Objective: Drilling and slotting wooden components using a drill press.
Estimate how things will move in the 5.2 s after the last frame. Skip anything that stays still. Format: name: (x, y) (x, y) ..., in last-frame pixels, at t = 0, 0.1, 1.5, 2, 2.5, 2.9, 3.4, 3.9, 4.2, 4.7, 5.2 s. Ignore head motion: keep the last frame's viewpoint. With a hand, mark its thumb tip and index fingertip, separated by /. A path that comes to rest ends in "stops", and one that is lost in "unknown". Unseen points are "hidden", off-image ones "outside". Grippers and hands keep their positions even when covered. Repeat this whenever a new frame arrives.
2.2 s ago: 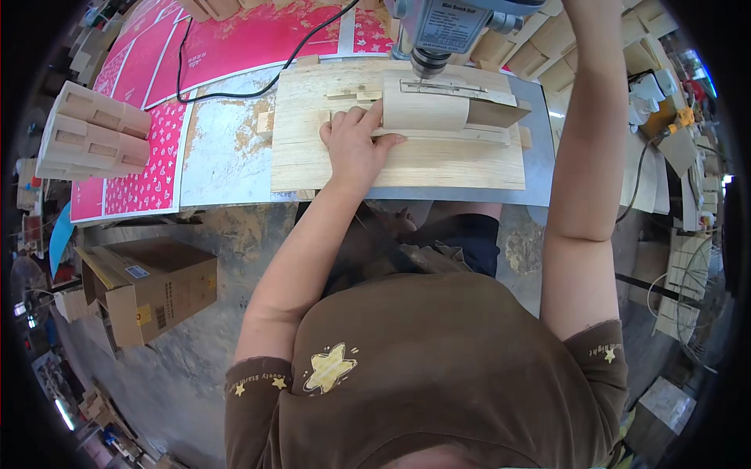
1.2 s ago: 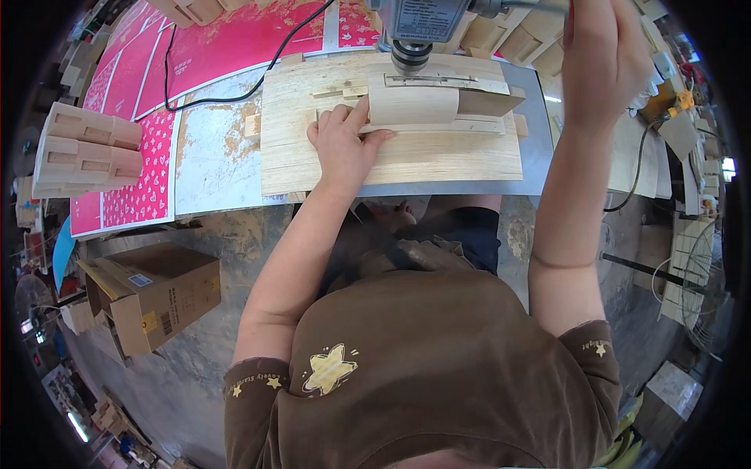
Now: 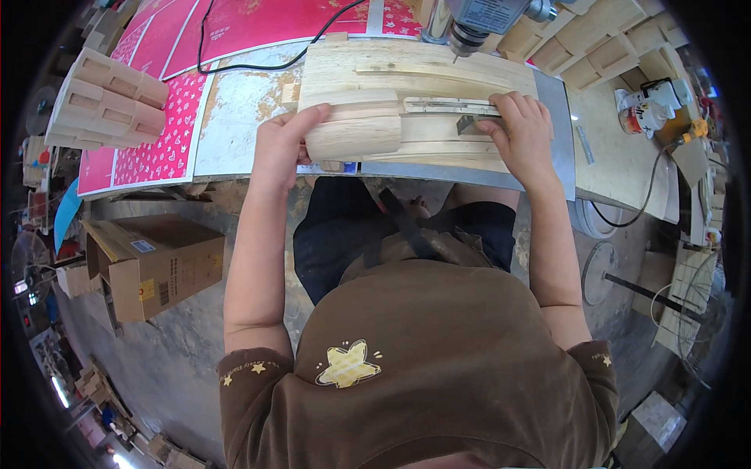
slotted wooden cylinder: (353, 127) (364, 125) (424, 83) (425, 86) (424, 84) (458, 86) (450, 81) (453, 90) (457, 87) (384, 95) (172, 76)
wooden drilling jig with guide arm: (452, 127) (456, 128) (489, 98) (487, 99) (487, 99) (515, 104) (506, 96) (511, 104) (516, 105) (486, 126) (483, 128)
drill press feed lever with red knob: hidden hidden hidden (557, 34) (558, 42) (553, 41) (546, 40) (580, 19) hidden hidden hidden
left hand: (322, 104)/(320, 125) (336, 103)/(333, 125) (401, 120)/(383, 81) (400, 121)/(382, 81) (399, 122)/(381, 80) (431, 122)/(416, 80) (424, 121)/(408, 78) (434, 126)/(417, 81) (440, 120)/(421, 84) (365, 130)/(345, 92) (180, 77)/(171, 74)

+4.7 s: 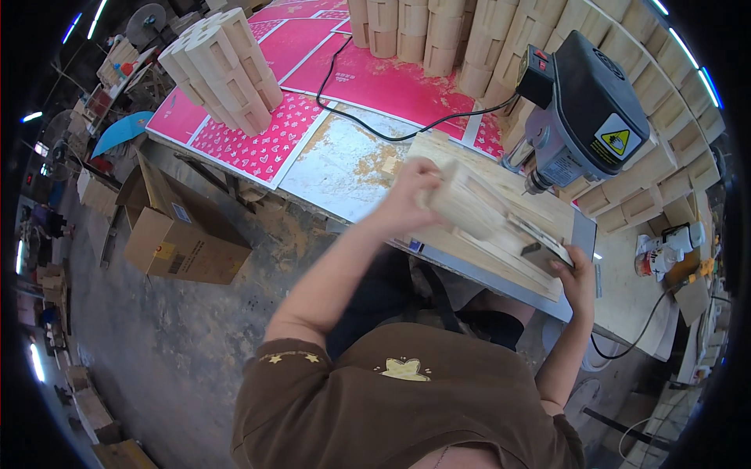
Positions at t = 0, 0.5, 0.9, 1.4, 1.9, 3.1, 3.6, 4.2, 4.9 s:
slotted wooden cylinder: (469, 202) (300, 90) (283, 97) stops
slotted wooden cylinder: hidden hidden (622, 127) (622, 127) (622, 134) (621, 265) (487, 230) (436, 207) (487, 233)
wooden drilling jig with guide arm: (528, 249) (525, 250) (522, 249) (549, 263) (549, 263) (549, 263) (549, 263) (513, 252) (529, 256)
left hand: (441, 220)/(439, 185) (305, 95)/(298, 87) (288, 94)/(279, 89) (329, 143)/(313, 106) (388, 216)/(378, 175) (486, 270)/(494, 231) (479, 265)/(465, 223) (429, 192)/(411, 173) (477, 246)/(466, 198)
right hand: (555, 266)/(561, 252) (555, 277)/(564, 265) (544, 276)/(555, 263) (619, 204)/(631, 188) (605, 129)/(624, 104) (643, 287)/(645, 271) (531, 282)/(541, 239) (542, 258)/(556, 241) (538, 256)/(548, 238)

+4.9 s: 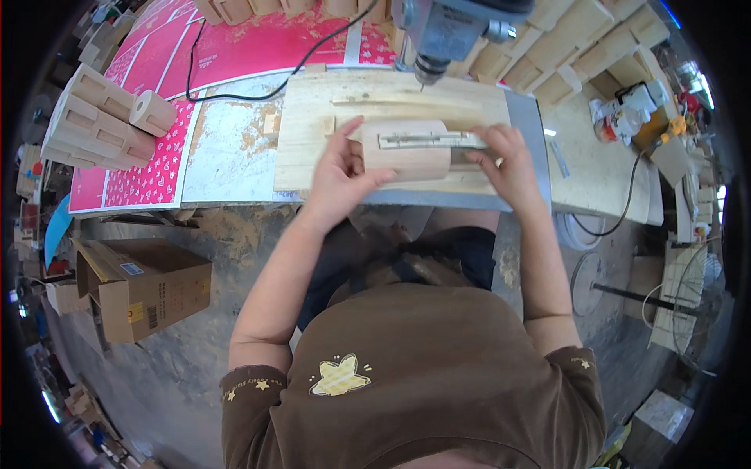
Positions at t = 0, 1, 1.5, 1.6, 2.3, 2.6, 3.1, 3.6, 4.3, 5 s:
slotted wooden cylinder: (406, 150) (424, 106) (416, 110) (413, 110) (382, 121) (367, 118) (406, 118) (420, 118) (421, 117) (325, 130)
wooden drilling jig with guide arm: (464, 158) (469, 121) (463, 123) (465, 123) (444, 132) (418, 123) (472, 128) (479, 128) (484, 128) (445, 146)
drill press feed lever with red knob: hidden hidden hidden hidden (509, 75) (488, 74) (511, 12) (519, 71) hidden hidden
left hand: (391, 171)/(361, 123) (386, 149)/(368, 109) (377, 147)/(369, 110) (375, 149)/(367, 113) (360, 149)/(359, 132) (358, 150)/(352, 133) (386, 148)/(377, 131) (395, 151)/(389, 118) (407, 145)/(395, 120) (307, 131)/(298, 138)
right hand: (474, 154)/(478, 130) (475, 125)/(487, 100) outside outside (499, 116)/(503, 112) (477, 115)/(484, 109) outside (509, 105)/(505, 105) outside (481, 142)/(487, 127)

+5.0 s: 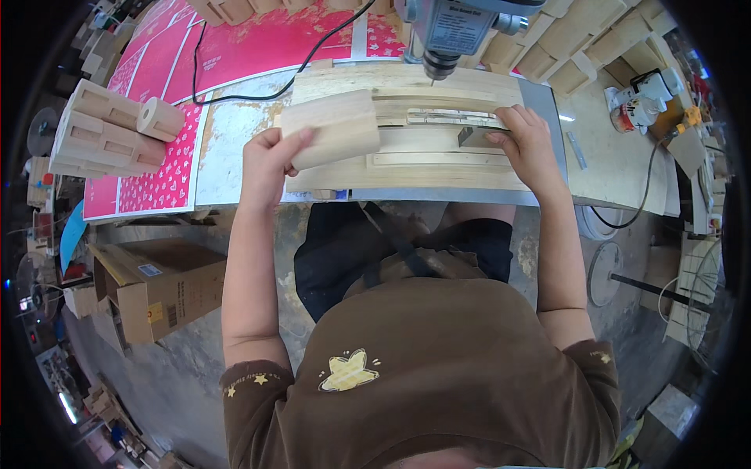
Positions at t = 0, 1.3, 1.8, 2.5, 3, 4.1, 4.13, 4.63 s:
slotted wooden cylinder: (331, 129) (399, 109) (405, 108) (406, 107) (432, 110) (429, 109) (430, 109) (313, 132)
wooden drilling jig with guide arm: (455, 138) (464, 115) (467, 115) (469, 115) (492, 117) (489, 116) (486, 117) (451, 134)
drill press feed lever with red knob: hidden hidden (530, 35) (543, 20) (532, 42) hidden hidden hidden
left hand: (311, 132)/(303, 139) (383, 145)/(368, 113) (384, 146)/(368, 111) (387, 146)/(371, 110) (412, 144)/(396, 109) (411, 139)/(399, 115) (411, 138)/(400, 115) (292, 133)/(290, 138)
right hand: (492, 133)/(497, 117) outside (564, 35)/(557, 45) outside/(553, 9) (555, 57)/(545, 65) (507, 51)/(510, 45) (496, 80)/(500, 70) (490, 131)/(494, 112)

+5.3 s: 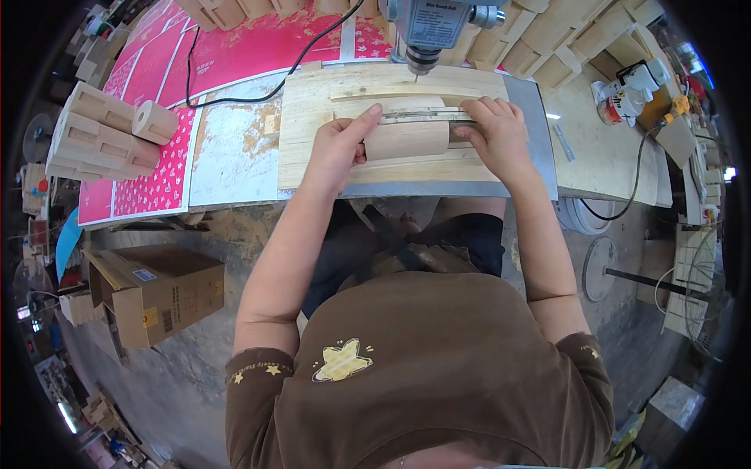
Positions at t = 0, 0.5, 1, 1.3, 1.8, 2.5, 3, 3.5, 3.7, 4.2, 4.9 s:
slotted wooden cylinder: (406, 132) (395, 105) (395, 104) (393, 107) (393, 106) (424, 102) (423, 103) (427, 101) (416, 109) (229, 120) (119, 109)
wooden drilling jig with guide arm: (459, 136) (448, 111) (458, 111) (455, 112) (456, 111) (483, 114) (481, 113) (486, 113) (470, 120) (426, 168) (420, 163)
left hand: (368, 108)/(366, 132) (378, 144)/(356, 104) (374, 142)/(358, 108) (373, 143)/(358, 109) (373, 143)/(358, 109) (403, 140)/(387, 106) (400, 141)/(385, 104) (404, 137)/(388, 110) (393, 137)/(378, 112) (217, 131)/(207, 114) (123, 106)/(112, 102)
right hand: (462, 129)/(464, 108) (451, 107)/(456, 78) outside (527, 54)/(526, 50) (510, 72)/(513, 74) (517, 69)/(515, 77) (526, 58)/(521, 53) (514, 14)/(508, 8) (490, 115)/(489, 100) (481, 165)/(484, 150) (476, 169)/(478, 154)

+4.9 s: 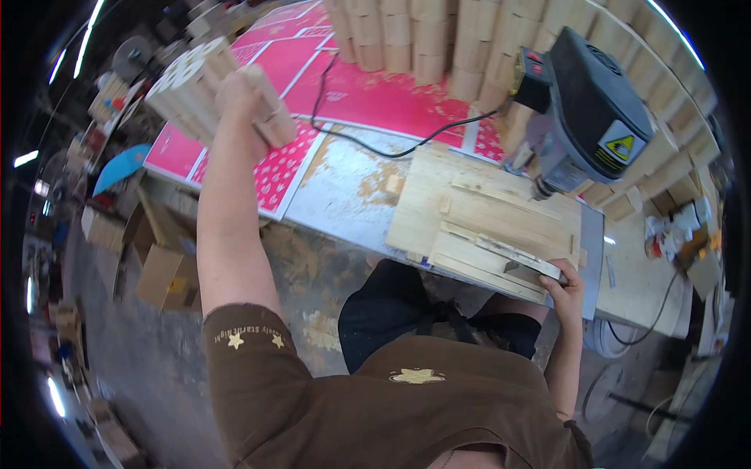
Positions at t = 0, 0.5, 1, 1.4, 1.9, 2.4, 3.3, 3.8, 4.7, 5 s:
slotted wooden cylinder: hidden (639, 209) (627, 203) (630, 228) (563, 284) (446, 229) (505, 233) (502, 210) stops
wooden drilling jig with guide arm: (502, 263) (512, 254) (514, 253) (514, 253) (514, 253) (512, 250) (542, 241) (541, 227) stops
drill press feed lever with red knob: hidden (611, 145) (611, 145) (611, 145) (611, 145) hidden hidden hidden (600, 196) (592, 198)
left hand: (255, 90)/(246, 80) (265, 97)/(259, 78) (365, 196)/(355, 162) (428, 236)/(422, 199) (526, 282)/(515, 219) (426, 203)/(403, 179) (473, 252)/(469, 205) (470, 232)/(466, 198) stops
right hand: (542, 280)/(547, 269) (540, 268)/(549, 249) (615, 199)/(638, 188) (627, 230)/(651, 235) (533, 325)/(602, 264) (544, 258)/(555, 241) (546, 241)/(560, 223) (546, 229)/(563, 208) (586, 228)/(586, 222) (581, 226)/(578, 220)

